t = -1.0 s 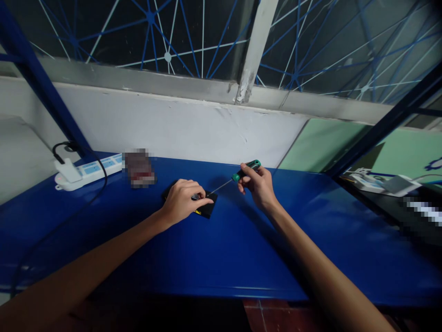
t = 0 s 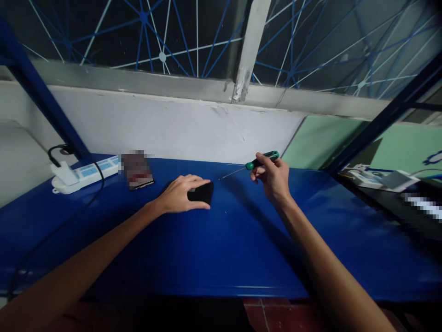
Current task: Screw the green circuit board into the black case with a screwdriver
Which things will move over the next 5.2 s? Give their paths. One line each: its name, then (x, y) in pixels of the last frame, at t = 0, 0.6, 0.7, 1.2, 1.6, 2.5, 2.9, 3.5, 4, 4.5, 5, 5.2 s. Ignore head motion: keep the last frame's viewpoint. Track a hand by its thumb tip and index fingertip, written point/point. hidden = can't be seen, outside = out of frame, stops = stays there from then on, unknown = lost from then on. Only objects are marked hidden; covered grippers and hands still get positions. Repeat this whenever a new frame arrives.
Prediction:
black case with yellow ports: (194, 194) (193, 184) (193, 184) (194, 185) (193, 185) (193, 188) (188, 191) (186, 194) stops
green and black screwdriver: (250, 166) (243, 163) (243, 164) (242, 165) (239, 165) (239, 168) (232, 177) (230, 183) stops
left hand: (209, 206)/(211, 181) (207, 195)/(208, 172) (207, 195)/(208, 172) (208, 197)/(208, 173) (207, 196)/(207, 173) (208, 197)/(206, 174) (204, 201)/(202, 179) (204, 206)/(203, 184) stops
right hand: (256, 152)/(262, 162) (253, 152)/(253, 159) (251, 152)/(253, 159) (248, 155)/(250, 159) (245, 159)/(248, 160) (246, 159)/(251, 162) (237, 167)/(242, 177) (233, 178)/(239, 185) (234, 177)/(244, 186) (233, 176)/(244, 186) (233, 177)/(240, 184) (234, 176)/(239, 182)

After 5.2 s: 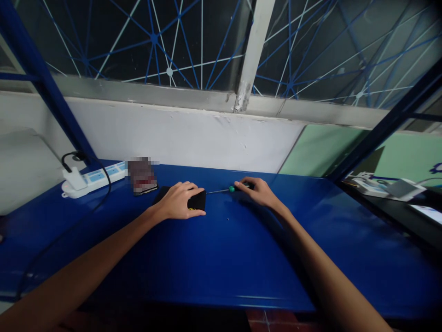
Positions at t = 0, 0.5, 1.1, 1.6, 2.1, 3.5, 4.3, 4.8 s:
black case with yellow ports: (189, 200) (189, 200) (188, 200) (189, 200) (189, 200) (189, 200) (179, 199) (179, 199)
green and black screwdriver: (231, 189) (232, 189) (232, 190) (232, 191) (231, 192) (232, 190) (249, 196) (249, 196)
left hand: (206, 213)/(205, 191) (206, 213)/(206, 191) (206, 214)/(205, 190) (205, 214)/(205, 190) (206, 213)/(205, 190) (206, 214)/(206, 191) (227, 248)/(231, 219) (227, 250)/(229, 221)
right hand: (236, 184)/(241, 189) (235, 182)/(243, 190) (236, 189)/(242, 188) (234, 193)/(241, 189) (234, 188)/(243, 196) (235, 184)/(243, 191) (249, 183)/(252, 185) (248, 184)/(251, 186)

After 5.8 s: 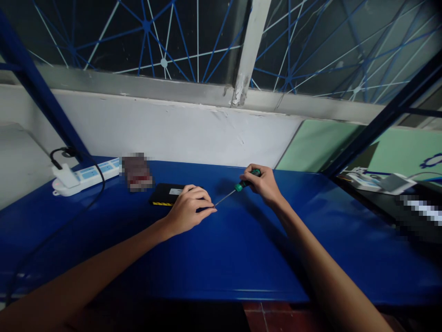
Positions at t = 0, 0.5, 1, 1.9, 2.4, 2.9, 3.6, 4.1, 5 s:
black case with yellow ports: (175, 196) (175, 196) (176, 196) (190, 184) (191, 184) (188, 186) (185, 193) stops
green and black screwdriver: (239, 187) (236, 185) (237, 184) (239, 177) (237, 179) (233, 178) (229, 191) stops
left hand: (218, 210)/(215, 211) (213, 203)/(208, 205) (211, 211)/(211, 185) (206, 195)/(204, 171) (207, 196)/(205, 173) (206, 196)/(203, 174) (204, 205)/(203, 184) stops
right hand: (240, 176)/(246, 178) (238, 174)/(245, 177) (240, 173)/(246, 176) (246, 165)/(252, 171) (243, 168)/(249, 172) (242, 168)/(246, 171) (235, 181)/(246, 190) (231, 186)/(247, 193) (231, 190)/(240, 188)

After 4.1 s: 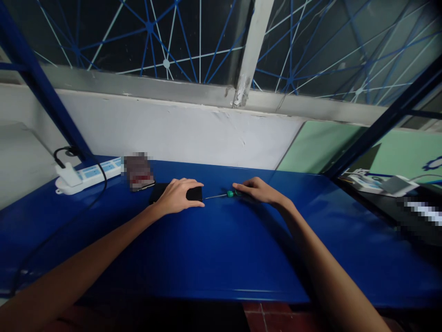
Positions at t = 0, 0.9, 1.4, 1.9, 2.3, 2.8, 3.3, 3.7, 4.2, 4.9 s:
right hand: (232, 187)/(248, 194) (232, 190)/(241, 189) (231, 188)/(238, 192) (231, 190)/(239, 194) (231, 199)/(236, 192) (231, 196)/(236, 190) (230, 190)/(237, 192) (230, 186)/(244, 195) (231, 185)/(244, 195) (233, 195)/(237, 190)

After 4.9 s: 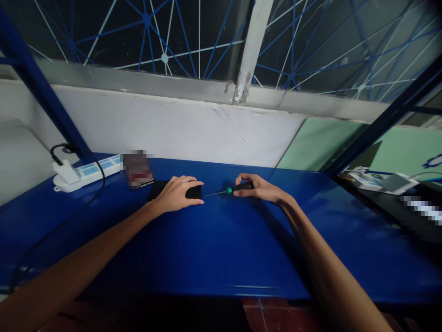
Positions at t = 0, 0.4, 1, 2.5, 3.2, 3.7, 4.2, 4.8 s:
left hand: (205, 201)/(204, 184) (205, 201)/(204, 184) (205, 201)/(204, 184) (203, 212)/(210, 176) (204, 212)/(210, 181) stops
right hand: (232, 193)/(237, 187) (230, 190)/(237, 191) (230, 192)/(236, 189) (232, 184)/(251, 191) (228, 187)/(248, 195) stops

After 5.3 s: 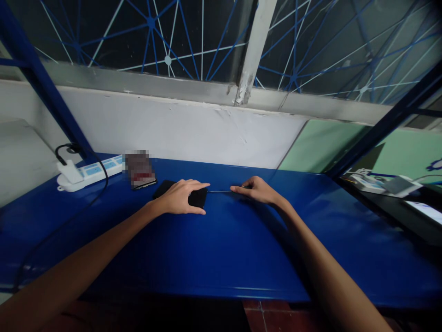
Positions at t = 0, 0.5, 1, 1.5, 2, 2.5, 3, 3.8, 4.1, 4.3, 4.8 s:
right hand: (230, 189)/(250, 196) (230, 188)/(250, 196) (232, 192)/(244, 202) (232, 200)/(238, 194) (228, 195)/(242, 204) (228, 201)/(239, 194) (224, 193)/(239, 206) (224, 195)/(233, 200) (224, 200)/(232, 196) (222, 193)/(231, 196) (226, 196)/(233, 192)

